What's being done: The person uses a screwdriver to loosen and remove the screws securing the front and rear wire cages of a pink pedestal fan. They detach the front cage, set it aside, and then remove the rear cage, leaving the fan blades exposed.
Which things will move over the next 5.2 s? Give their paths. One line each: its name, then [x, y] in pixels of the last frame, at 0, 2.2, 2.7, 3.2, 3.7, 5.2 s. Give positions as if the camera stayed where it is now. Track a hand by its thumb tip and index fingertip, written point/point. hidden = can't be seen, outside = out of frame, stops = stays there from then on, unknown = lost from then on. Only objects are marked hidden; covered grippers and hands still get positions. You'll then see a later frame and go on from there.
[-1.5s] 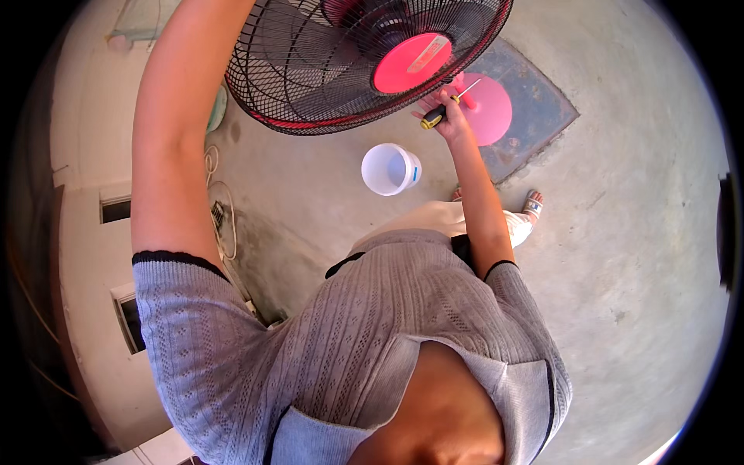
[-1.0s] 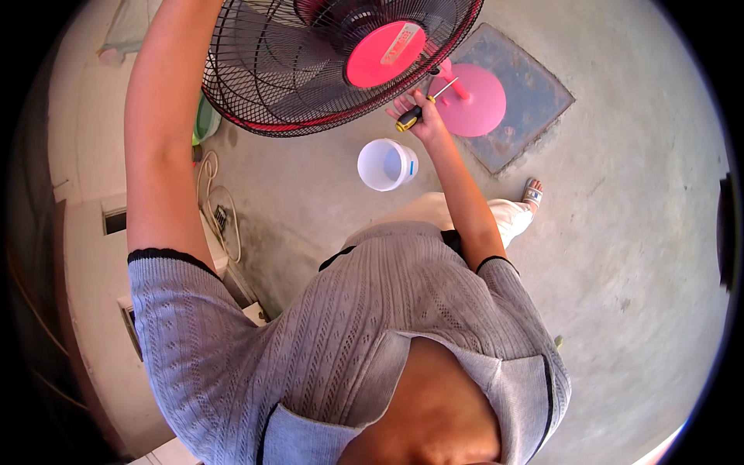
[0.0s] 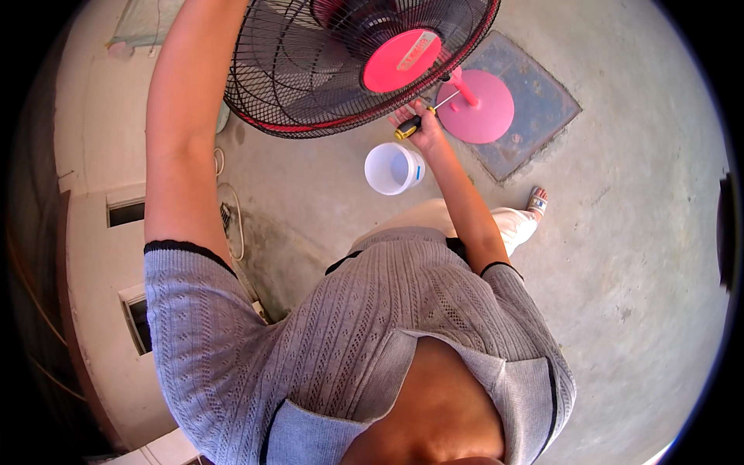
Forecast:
yellow and black screwdriver: [420, 120] [432, 110] [435, 107] [432, 109] [438, 109] outside
pink pedestal fan with black wire cage: [363, 44] [384, 41] [392, 34] [376, 35] [386, 25] [347, 50]
right hand: [415, 101]/[410, 103] [433, 88]/[418, 87] [436, 87]/[422, 86] [434, 87]/[412, 89] [447, 85]/[419, 88] outside

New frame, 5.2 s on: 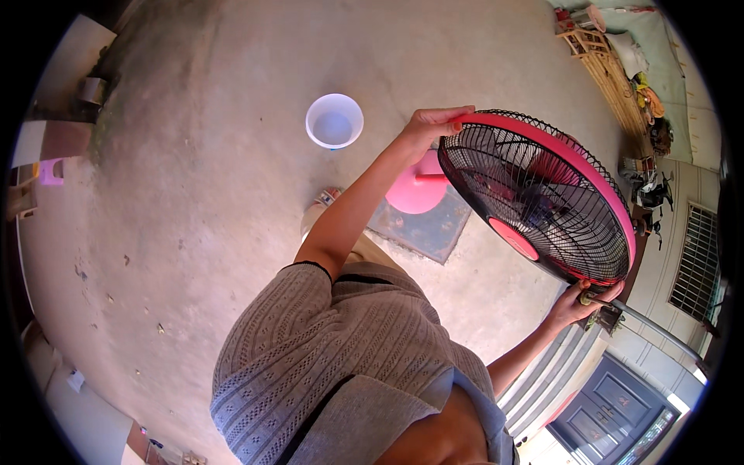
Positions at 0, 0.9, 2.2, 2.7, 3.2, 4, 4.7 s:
yellow and black screwdriver: [589, 299] [576, 293] [569, 266] [585, 268] [587, 267] [559, 275] [549, 270]
pink pedestal fan with black wire cage: [536, 200] [563, 217] [577, 248] [568, 238] [569, 243] [565, 239] [568, 255]
left hand: [463, 125]/[469, 110] [589, 211]/[624, 179] [613, 237]/[621, 226] [610, 233]/[619, 227] [613, 245]/[624, 234] [590, 241]/[600, 231] [594, 259]/[601, 251]
right hand: [589, 278]/[621, 282] [576, 268]/[612, 277] [571, 252]/[610, 263] [583, 262]/[590, 254] [586, 261]/[585, 254] [565, 264]/[576, 266] [553, 257]/[572, 267]

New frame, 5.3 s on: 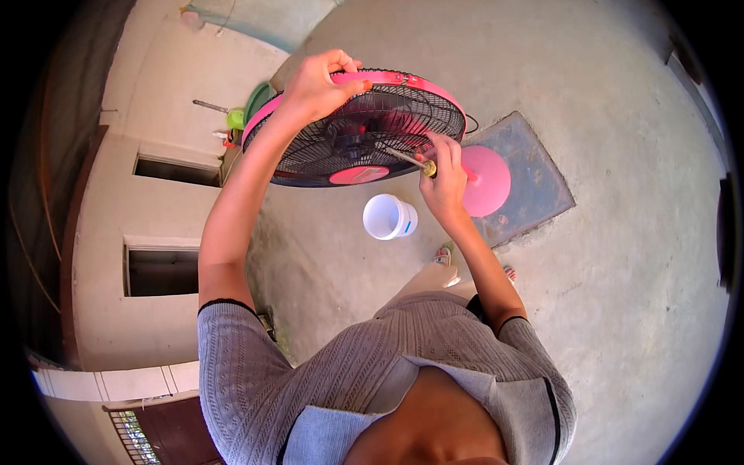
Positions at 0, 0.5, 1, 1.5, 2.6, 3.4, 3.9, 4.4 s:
yellow and black screwdriver: [424, 167] [432, 171] [492, 142] [449, 125] [406, 133] [401, 135] stops
left hand: [365, 86]/[352, 77] [364, 84]/[351, 78] [367, 84]/[352, 73] [368, 84]/[350, 77] [411, 88]/[401, 74] [396, 86]/[409, 77] [411, 94]/[403, 79] [413, 98]/[385, 84]
right hand: [423, 159]/[430, 138] [413, 177]/[426, 162] [468, 137]/[475, 131] [427, 122]/[438, 106] [393, 133]/[405, 102] [387, 135]/[401, 102] [391, 138]/[402, 106] [385, 137]/[396, 108]

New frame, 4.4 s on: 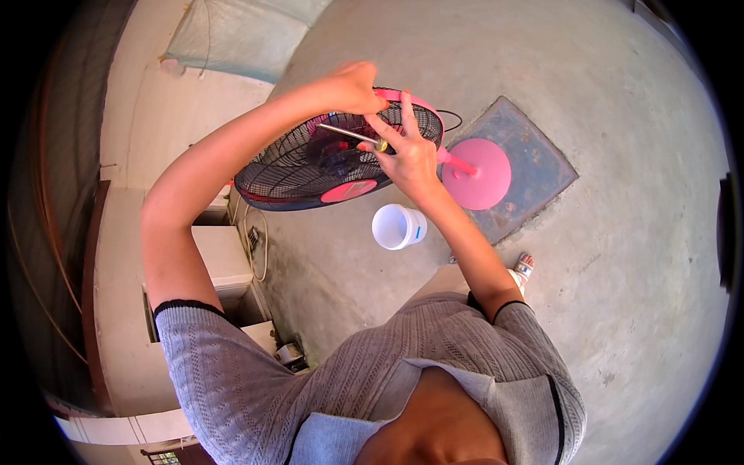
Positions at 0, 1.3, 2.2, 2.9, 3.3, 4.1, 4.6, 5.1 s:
yellow and black screwdriver: [375, 143] [376, 146] [411, 106] [435, 94] [445, 89] [425, 88] [430, 84] [437, 80]
pink pedestal fan with black wire cage: [338, 151] [341, 151] [318, 155] [324, 153] [352, 136] [359, 128] [357, 131] [371, 128]
left hand: [384, 104]/[354, 97] [380, 108]/[360, 96] [256, 146]/[252, 125] [262, 147]/[257, 130] [241, 163]/[237, 147] [365, 187]/[380, 172] [364, 185]/[367, 169] [370, 189]/[389, 180]
right hand: [364, 147]/[369, 117] [365, 148]/[367, 118] [391, 113]/[393, 79] [413, 101]/[420, 68] [421, 94]/[432, 66] [406, 92]/[413, 52] [398, 82]/[401, 43] [404, 82]/[410, 43]

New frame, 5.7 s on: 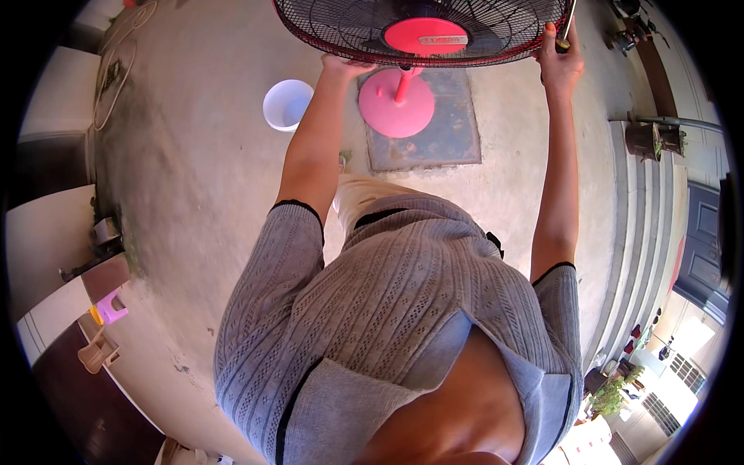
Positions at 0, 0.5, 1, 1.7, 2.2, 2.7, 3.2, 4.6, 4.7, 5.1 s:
yellow and black screwdriver: [563, 41] [553, 59] [541, 76] [491, 107] [479, 95] [487, 97] [497, 99] [492, 76] [493, 73] [526, 58]
pink pedestal fan with black wire cage: [423, 12] [421, 7] outside outside outside [416, 14] outside outside outside [472, 6]
left hand: [334, 48]/[362, 49] [303, 54]/[318, 62] outside outside outside outside [554, 5]/[555, 4] [541, 15]/outside [533, 11]/outside [529, 12]/outside
right hand: [543, 24]/[563, 19] [535, 38]/[560, 30] [536, 52]/[544, 49] [491, 90]/[492, 87] [488, 78]/[487, 74] [498, 80]/[494, 75] [513, 77]/[504, 73] [493, 57]/[487, 52] [494, 55]/[489, 49] [517, 44]/[521, 35]

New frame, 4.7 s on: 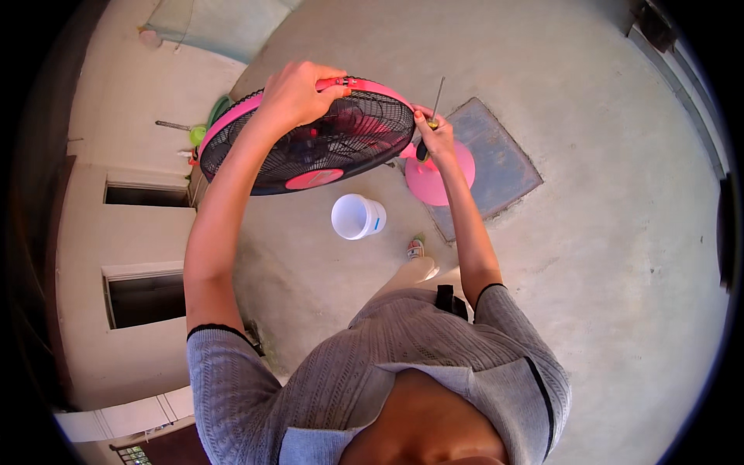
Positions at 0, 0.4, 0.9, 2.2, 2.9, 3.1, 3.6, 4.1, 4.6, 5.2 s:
yellow and black screwdriver: [431, 126] [418, 103] [410, 96] [403, 90] [402, 84] [412, 82] [403, 63] [350, 65] [298, 75] [281, 77]
pink pedestal fan with black wire cage: [309, 137] [312, 138] [309, 137] [306, 134] [303, 138] [307, 130] [293, 134] [287, 140] [284, 144] [282, 145]
left hand: [343, 90]/[339, 76] [343, 93]/[332, 77] [347, 97]/[328, 82] [346, 96]/[332, 85] [343, 93]/[315, 57] [344, 120]/[241, 132] [374, 119]/[276, 140] [355, 111]/[265, 142] [338, 96]/[264, 134] [339, 93]/[264, 128]
right hand: [415, 113]/[414, 107] [396, 102]/[395, 88] [391, 99]/[391, 86] [398, 96]/[390, 85] [389, 97]/[387, 88] [397, 95]/[398, 87] [383, 74]/[377, 61] [340, 84]/[336, 75] [297, 86]/[287, 79] [288, 86]/[283, 76]

